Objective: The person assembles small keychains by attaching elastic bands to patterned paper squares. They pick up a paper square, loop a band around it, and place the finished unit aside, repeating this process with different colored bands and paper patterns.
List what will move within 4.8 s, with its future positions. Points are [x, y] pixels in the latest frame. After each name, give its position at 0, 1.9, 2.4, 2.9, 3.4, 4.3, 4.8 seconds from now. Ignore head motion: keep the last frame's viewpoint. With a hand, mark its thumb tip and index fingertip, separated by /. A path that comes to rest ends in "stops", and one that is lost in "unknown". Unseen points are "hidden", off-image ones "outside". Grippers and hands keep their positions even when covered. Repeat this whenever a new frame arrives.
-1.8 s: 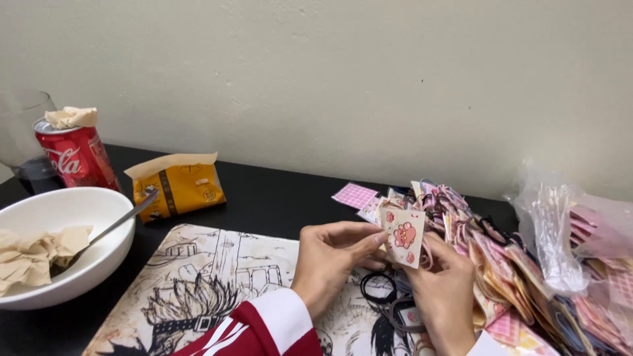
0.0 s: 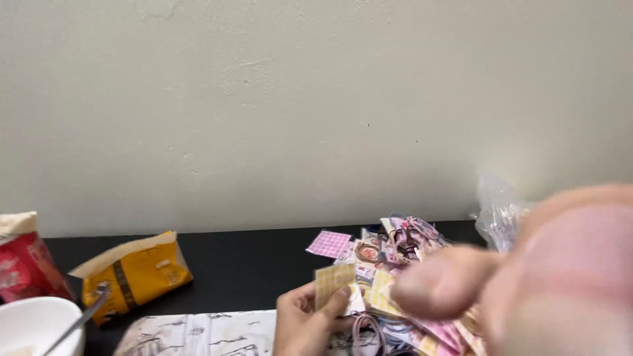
yellow checkered paper square: [335, 286] [330, 290] [326, 285] [302, 283] [309, 281] [329, 293] [327, 289]
pink elastic bands: [367, 336] [361, 343] [360, 335] [338, 337] [343, 306] [348, 296] [349, 297]
left hand: [349, 290]/[351, 279] [346, 290]/[346, 284] [340, 292]/[342, 283] [320, 283]/[320, 274] [311, 276]/[323, 272] [340, 285]/[338, 282] [341, 287]/[338, 278]

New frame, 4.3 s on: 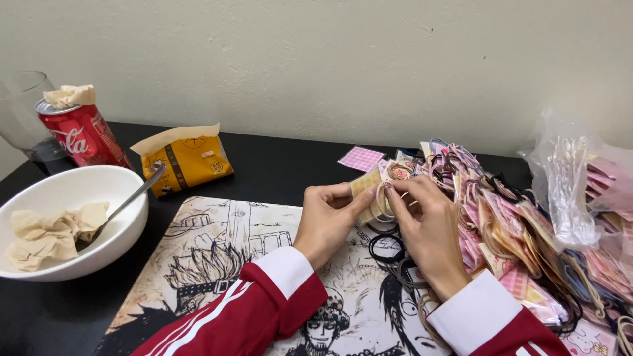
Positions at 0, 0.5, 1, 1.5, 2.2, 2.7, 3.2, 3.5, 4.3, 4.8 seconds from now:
yellow checkered paper square: [368, 195] [367, 191] [369, 192] [373, 194] [378, 197] [384, 197] [361, 187] [344, 188] [355, 196] [356, 196]
pink elastic bands: [387, 200] [387, 201] [386, 205] [385, 217] [387, 221] [392, 216] [402, 206] [396, 203] [378, 210] [399, 203]
left hand: [381, 188]/[378, 187] [383, 189]/[379, 183] [376, 191]/[375, 186] [380, 197]/[384, 195] [387, 201]/[392, 194] [387, 201]/[393, 194] [367, 188]/[372, 186] [365, 187]/[368, 188] [382, 207]/[374, 183] [397, 208]/[384, 194]
right hand: [389, 190]/[386, 185] [390, 191]/[390, 182] [387, 196]/[385, 185] [385, 204]/[381, 193] [383, 210]/[384, 193] [392, 200]/[391, 190] [396, 198]/[395, 182] [384, 199]/[393, 175] [382, 203]/[382, 190] [386, 192]/[394, 184]

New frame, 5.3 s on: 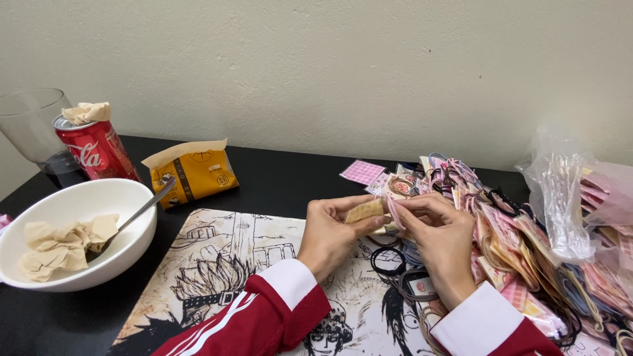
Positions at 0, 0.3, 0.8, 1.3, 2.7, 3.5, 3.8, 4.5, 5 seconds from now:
yellow checkered paper square: [366, 212] [364, 212] [363, 212] [358, 207] [372, 213] [375, 216] [378, 219] [378, 220] [376, 213]
left hand: [389, 221]/[382, 193] [389, 226]/[378, 192] [393, 227]/[382, 192] [394, 219]/[382, 194] [380, 204]/[374, 197] [383, 210]/[376, 199] [386, 213]/[381, 201] [385, 211]/[379, 198] [380, 203]/[377, 190]
right hand: [387, 208]/[393, 200] [389, 205]/[393, 198] [387, 206]/[390, 203] [378, 211]/[382, 201] [382, 206]/[388, 197] [381, 204]/[381, 200] [382, 201]/[376, 211] [377, 201]/[371, 214] [376, 201]/[365, 217]

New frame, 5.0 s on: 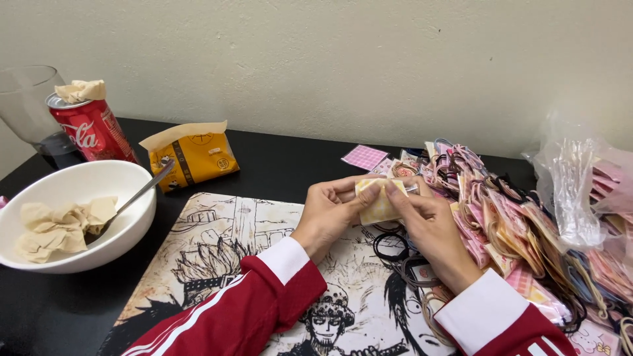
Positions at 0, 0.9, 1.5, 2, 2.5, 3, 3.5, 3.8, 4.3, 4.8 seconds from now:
yellow checkered paper square: [381, 201] [386, 198] [382, 198] [386, 206] [388, 201] [391, 201] [395, 204] [393, 201] stops
left hand: [386, 190]/[382, 178] [389, 199]/[382, 179] [378, 188]/[377, 177] [381, 190]/[382, 183] [376, 186]/[379, 175] [371, 195]/[377, 175] [378, 198]/[382, 180] [382, 201]/[378, 184] stops
right hand: [382, 188]/[370, 204] [403, 187]/[417, 160] [405, 187]/[405, 173] [409, 190]/[418, 172] [431, 172]/[403, 184] [413, 185]/[408, 177] [413, 186]/[414, 177] [413, 184]/[412, 177] [412, 183]/[414, 176] [413, 186]/[418, 173]

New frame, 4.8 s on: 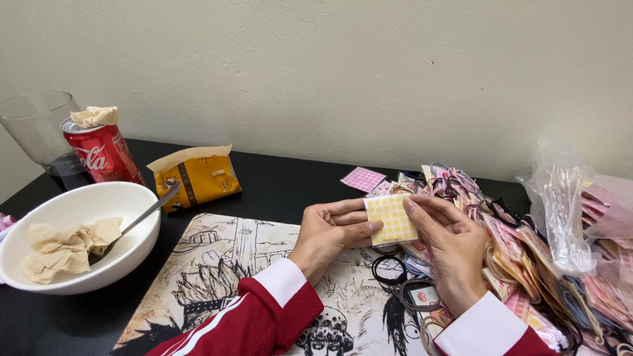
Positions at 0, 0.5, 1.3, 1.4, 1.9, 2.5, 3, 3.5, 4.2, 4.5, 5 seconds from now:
yellow checkered paper square: [392, 220] [386, 219] [391, 236] [400, 241] [615, 262] [600, 209] stops
pink checkered paper square: [363, 179] [363, 179] [363, 179] [363, 179] [363, 179] [363, 179] [352, 172] [337, 173] [356, 205] [365, 205] [369, 206]
left hand: [380, 225]/[375, 203] [377, 211]/[375, 209] [383, 213]/[384, 209] [385, 219]/[390, 214] [378, 209]/[383, 210] [403, 237]/[399, 219] [346, 193]/[353, 188] [345, 180]/[343, 180] [367, 194]/[366, 188] [377, 208]/[371, 188] [373, 209]/[371, 187]
right hand: [410, 208]/[414, 195] [408, 210]/[417, 191] [408, 218]/[409, 197] [421, 229]/[418, 211] outside outside/[630, 249] [348, 183]/[354, 167] [348, 195]/[348, 181] [364, 204]/[364, 191] [375, 196]/[371, 189] [381, 193]/[379, 190]

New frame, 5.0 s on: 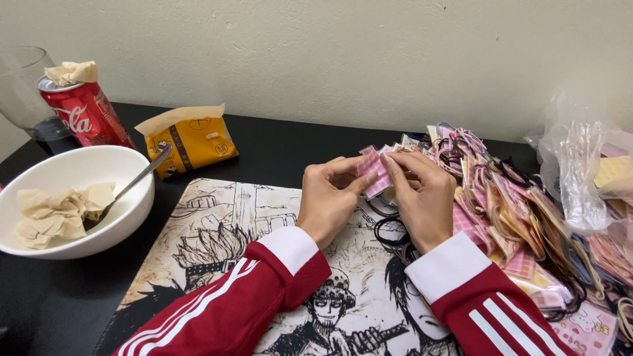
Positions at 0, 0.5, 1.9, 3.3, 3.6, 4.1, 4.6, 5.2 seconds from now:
pink checkered paper square: [374, 172] [374, 173] [353, 174] [358, 181] [362, 180] [363, 178] [352, 169] [358, 176]
black elastic bands: [392, 231] [392, 231] [389, 234] [369, 174] [381, 174] [385, 172] [377, 161] [387, 165]
left hand: [377, 175]/[376, 153] [377, 176]/[373, 150] [365, 165]/[362, 163] [382, 177]/[367, 158] [380, 176]/[367, 157] [375, 178]/[365, 160] [371, 165]/[359, 155] [392, 181]/[378, 157]
right hand: [387, 159]/[384, 155] [396, 153]/[391, 152] [396, 244]/[397, 235] [374, 173]/[384, 164] [383, 171]/[389, 163] [386, 167]/[388, 162] [391, 153]/[371, 169] [374, 168]/[379, 164]

